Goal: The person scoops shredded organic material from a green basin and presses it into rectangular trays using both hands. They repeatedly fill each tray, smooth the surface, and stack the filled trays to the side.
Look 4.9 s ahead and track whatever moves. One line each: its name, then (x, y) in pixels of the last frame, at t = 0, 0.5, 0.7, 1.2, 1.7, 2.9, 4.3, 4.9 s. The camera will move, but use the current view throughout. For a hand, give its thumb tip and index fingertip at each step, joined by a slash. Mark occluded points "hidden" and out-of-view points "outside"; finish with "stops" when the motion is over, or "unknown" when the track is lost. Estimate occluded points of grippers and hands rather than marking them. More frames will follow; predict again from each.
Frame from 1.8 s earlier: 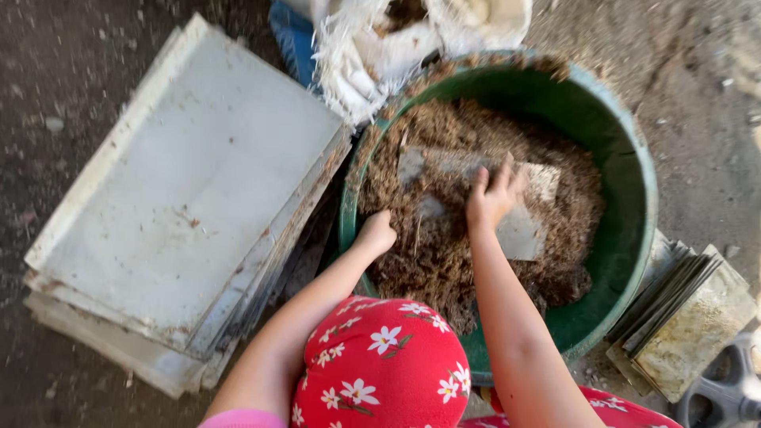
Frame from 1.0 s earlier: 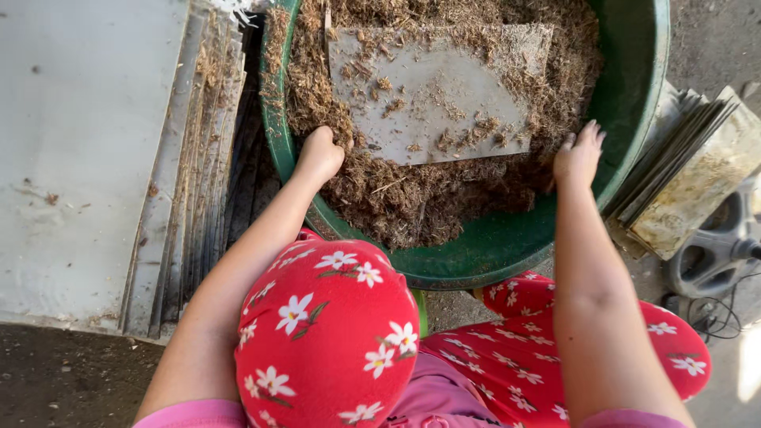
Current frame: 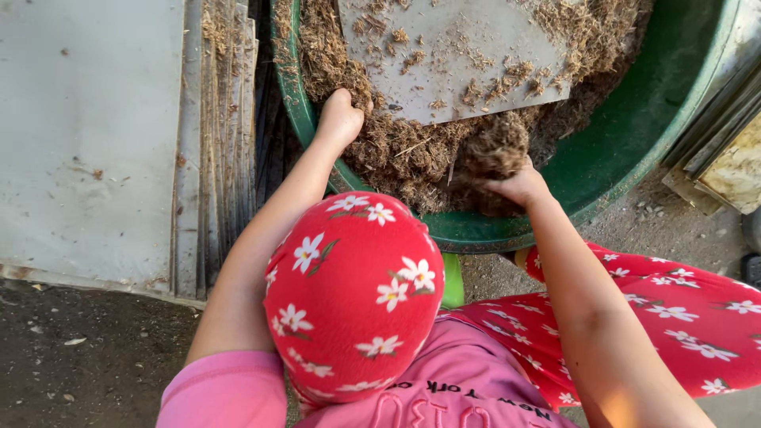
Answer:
translucent rectangular plastic sheet: (458, 53) (462, 32) (462, 31) (475, 42) (439, 56) (463, 45) (459, 41) (451, 46)
shredded brown organic material: (497, 152) (490, 113) (494, 60) (382, 36) outside (460, 75) (379, 141) (447, 133)
left hand: (357, 113)/(354, 110) (373, 97)/(366, 93) (378, 100)/(367, 101) (354, 125)/(349, 122) (354, 135)/(349, 136) (368, 110)/(362, 99) (321, 80)/(356, 95) (353, 83)/(349, 94)
right hand: (487, 185)/(507, 157) (505, 134)/(515, 101) (522, 43)/outside (356, 56)/(351, 7) outside (446, 64)/(459, 23) (363, 116)/(360, 70) outside

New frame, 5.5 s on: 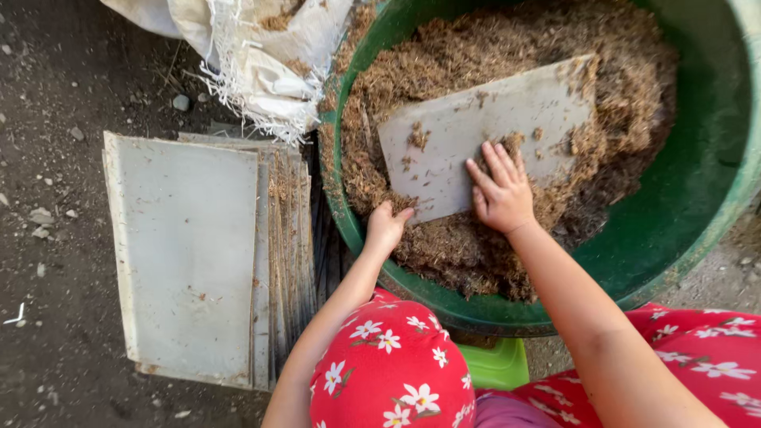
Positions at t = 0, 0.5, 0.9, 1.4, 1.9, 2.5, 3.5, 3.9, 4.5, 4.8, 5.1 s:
translucent rectangular plastic sheet: (487, 138) (489, 140) (485, 148) (489, 145) (492, 141) (491, 137) (428, 63) (15, 418) (209, 399) (224, 382) (224, 382)
shredded brown organic material: (502, 172) (448, 133) (542, 83) (522, 206) (435, 235) (487, 162) stops
left hand: (411, 211)/(397, 211) (415, 206)/(395, 199) (411, 207)/(392, 203) (409, 204)/(386, 196) (394, 188)/(392, 182) (402, 139)/(387, 129) (355, 38)/(329, 26) outside (280, 390)/(272, 394) (304, 352)/(311, 345) (311, 352)/(313, 339)
right hand: (478, 187)/(470, 162) (433, 132)/(431, 98) (527, 75)/(522, 43) (512, 177)/(547, 155) (413, 226)/(401, 198) (485, 240)/(492, 208) (488, 227)/(502, 199) (498, 207)/(504, 186) (512, 204)/(520, 184) (530, 194)/(537, 171) (685, 172)/(699, 143)

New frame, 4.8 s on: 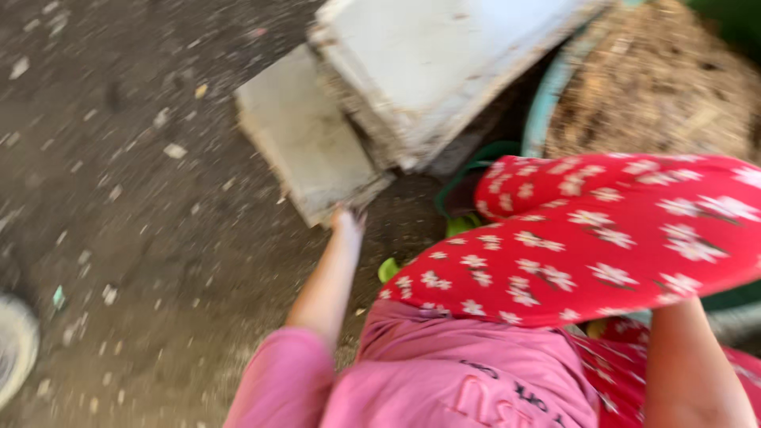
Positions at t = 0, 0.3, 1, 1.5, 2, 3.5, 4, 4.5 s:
left hand: (337, 190)/(341, 193) (348, 194)/(350, 189) (352, 122)/(340, 115) (357, 79)/(350, 59) (343, 78)/(337, 55) unknown
right hand: (635, 213)/(650, 203) outside (689, 354)/(679, 349) (694, 339)/(664, 328) (710, 345)/(695, 328) (654, 334)/(642, 329) (646, 343)/(631, 329) (649, 330)/(633, 332)

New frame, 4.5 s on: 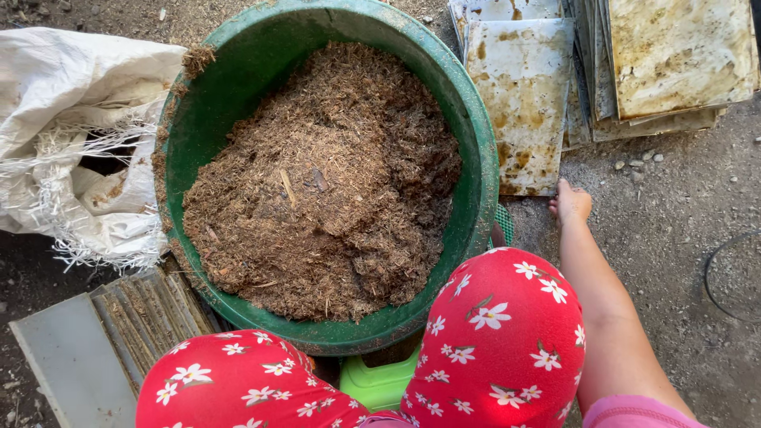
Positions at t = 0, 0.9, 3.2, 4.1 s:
brown-stained rectangular plastic sheet: (521, 107) (514, 98) (257, 148) (296, 168)
shredded brown organic material: (323, 190) (323, 190) (323, 190) (443, 228)
right hand: (561, 169)/(559, 184) (506, 56)/(505, 47) outside (427, 210)/(448, 178)

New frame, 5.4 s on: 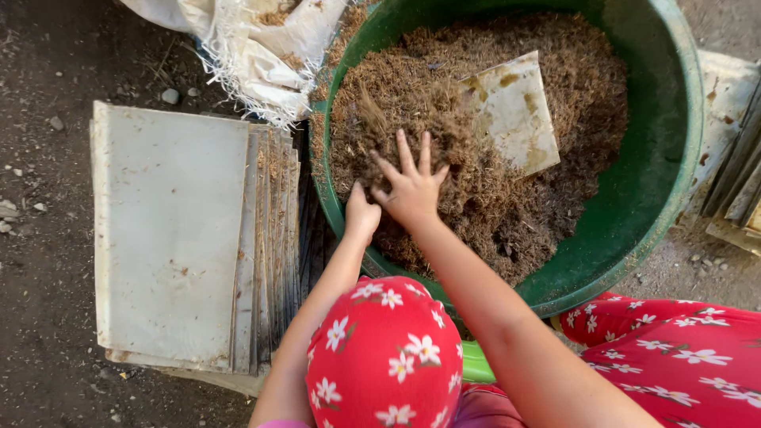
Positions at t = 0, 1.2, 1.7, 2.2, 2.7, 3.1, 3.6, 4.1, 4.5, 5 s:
brown-stained rectangular plastic sheet: (470, 131) (456, 148) (469, 138) (469, 150) (474, 141) (479, 138) (471, 141) (473, 145) (472, 142) (462, 128)
shredded brown organic material: (410, 149) (513, 66) (398, 128) (548, 151) (428, 166) (380, 123) (489, 106) (431, 97) (415, 111) (405, 193)
left hand: (380, 198)/(362, 174) (382, 205)/(361, 185) (384, 204)/(361, 182) (388, 203)/(368, 182) (389, 198)/(372, 176) (393, 199)/(373, 177) (389, 204)/(378, 190) (388, 208)/(383, 199) (389, 205)/(379, 186) (348, 179)/(373, 187)
right hand: (371, 191)/(374, 157) (491, 82)/(504, 48) (371, 151)/(364, 117) (548, 154)/(568, 136) (428, 183)/(414, 153) (381, 138)/(373, 98) (486, 107)/(484, 71) (448, 113)/(424, 81) (407, 117)/(413, 81) (388, 210)/(378, 183)

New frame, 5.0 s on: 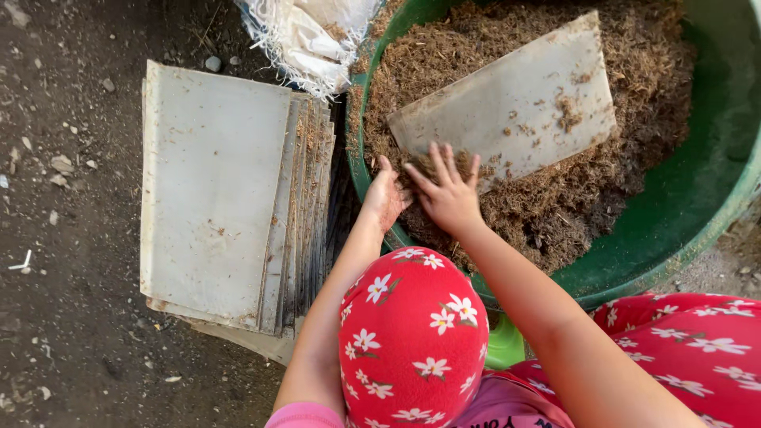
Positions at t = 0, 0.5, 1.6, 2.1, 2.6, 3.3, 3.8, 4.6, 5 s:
brown-stained rectangular plastic sheet: (505, 109) (495, 105) (509, 107) (490, 106) (499, 108) (506, 122) (501, 125) (498, 128) (513, 130)
shredded brown organic material: (440, 172) (484, 186) (519, 200) (544, 188) (445, 143) (539, 160) (508, 77) (530, 100) (605, 200)
left hand: (380, 156)/(404, 167) (408, 171)/(405, 174) (418, 121)/(440, 119) (408, 168)/(408, 161) (406, 172)/(403, 157) (419, 188)/(401, 175) (415, 190)/(397, 179) (412, 191)/(392, 179) (421, 182)/(404, 171)
right hand: (419, 191)/(411, 163) (443, 179)/(476, 147) (470, 230)/(508, 191) (523, 200)/(562, 179) (401, 170)/(403, 140) (520, 151)/(541, 126) (489, 76)/(490, 54) (506, 98)/(515, 88) (609, 180)/(626, 166)

